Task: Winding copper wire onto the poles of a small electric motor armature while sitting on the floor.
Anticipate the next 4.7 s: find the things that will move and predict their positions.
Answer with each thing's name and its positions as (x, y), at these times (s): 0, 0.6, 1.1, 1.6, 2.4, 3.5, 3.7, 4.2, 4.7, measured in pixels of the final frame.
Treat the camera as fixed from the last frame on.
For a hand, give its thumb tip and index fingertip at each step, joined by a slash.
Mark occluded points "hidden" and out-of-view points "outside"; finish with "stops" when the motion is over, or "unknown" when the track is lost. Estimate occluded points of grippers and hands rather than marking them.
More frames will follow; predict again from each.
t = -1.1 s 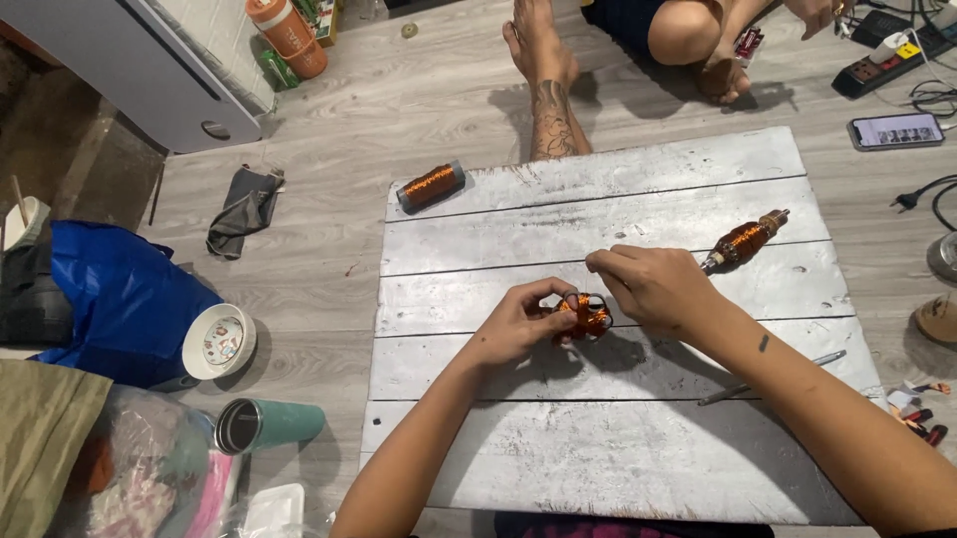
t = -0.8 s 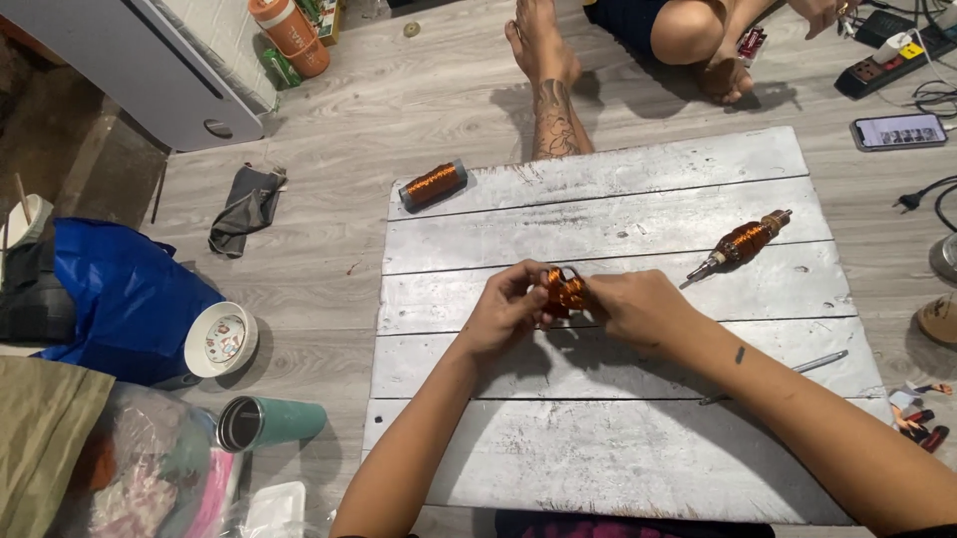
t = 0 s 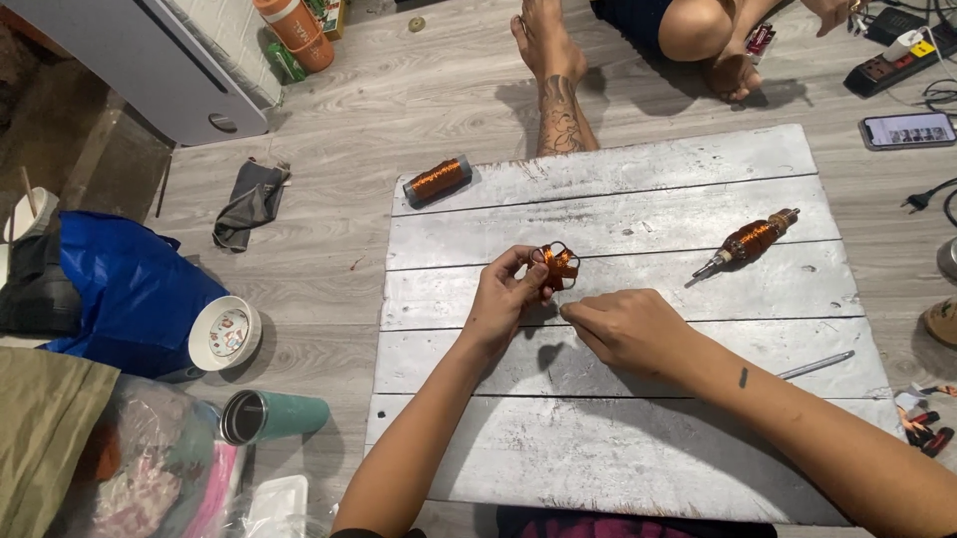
small copper-wound motor armature: (555, 267) (573, 297) (580, 302) (585, 306) (582, 302) (538, 250) (552, 258) (594, 303) (560, 274)
left hand: (545, 265)/(543, 263) (577, 298)/(574, 286) (579, 311)/(577, 295) (570, 334)/(584, 298) (568, 320)/(578, 294) (521, 251)/(523, 246) (536, 259)/(536, 253) (587, 306)/(588, 295) (546, 278)/(550, 270)
right hand: (575, 318)/(568, 318) (590, 288)/(582, 289) (596, 282)/(587, 279) (597, 275)/(590, 274) (605, 273)/(596, 276) (578, 314)/(573, 314) (580, 308)/(572, 312) (615, 266)/(600, 269) (588, 321)/(584, 321)

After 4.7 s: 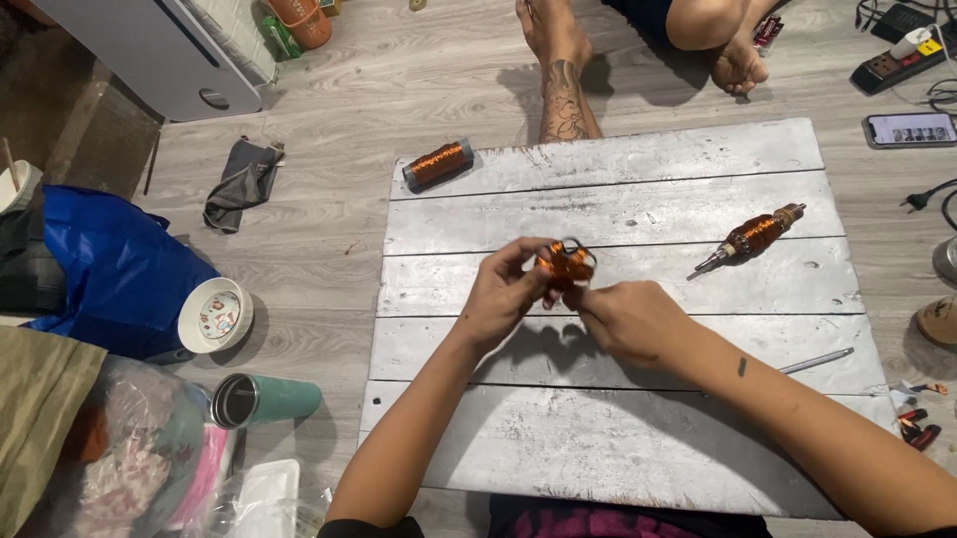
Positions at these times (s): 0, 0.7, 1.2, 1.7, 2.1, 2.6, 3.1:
small copper-wound motor armature: (565, 266) (588, 296) (584, 291) (569, 267) (583, 295) (572, 286) (563, 270)
long copper-wound rotor with metal shaft: (757, 236) (757, 236) (757, 236) (757, 236) (744, 234) stops
left hand: (552, 269)/(555, 261) (581, 297)/(585, 287) (571, 290)/(577, 278) (560, 272)/(560, 264) (578, 296)/(583, 287) (558, 287)/(564, 274) (566, 283)/(565, 272)
right hand: (590, 314)/(587, 314) (614, 272)/(606, 268) (607, 298)/(598, 300) (598, 297)/(591, 296) (609, 269)/(604, 271) (599, 297)/(591, 295) (597, 283)/(587, 282)

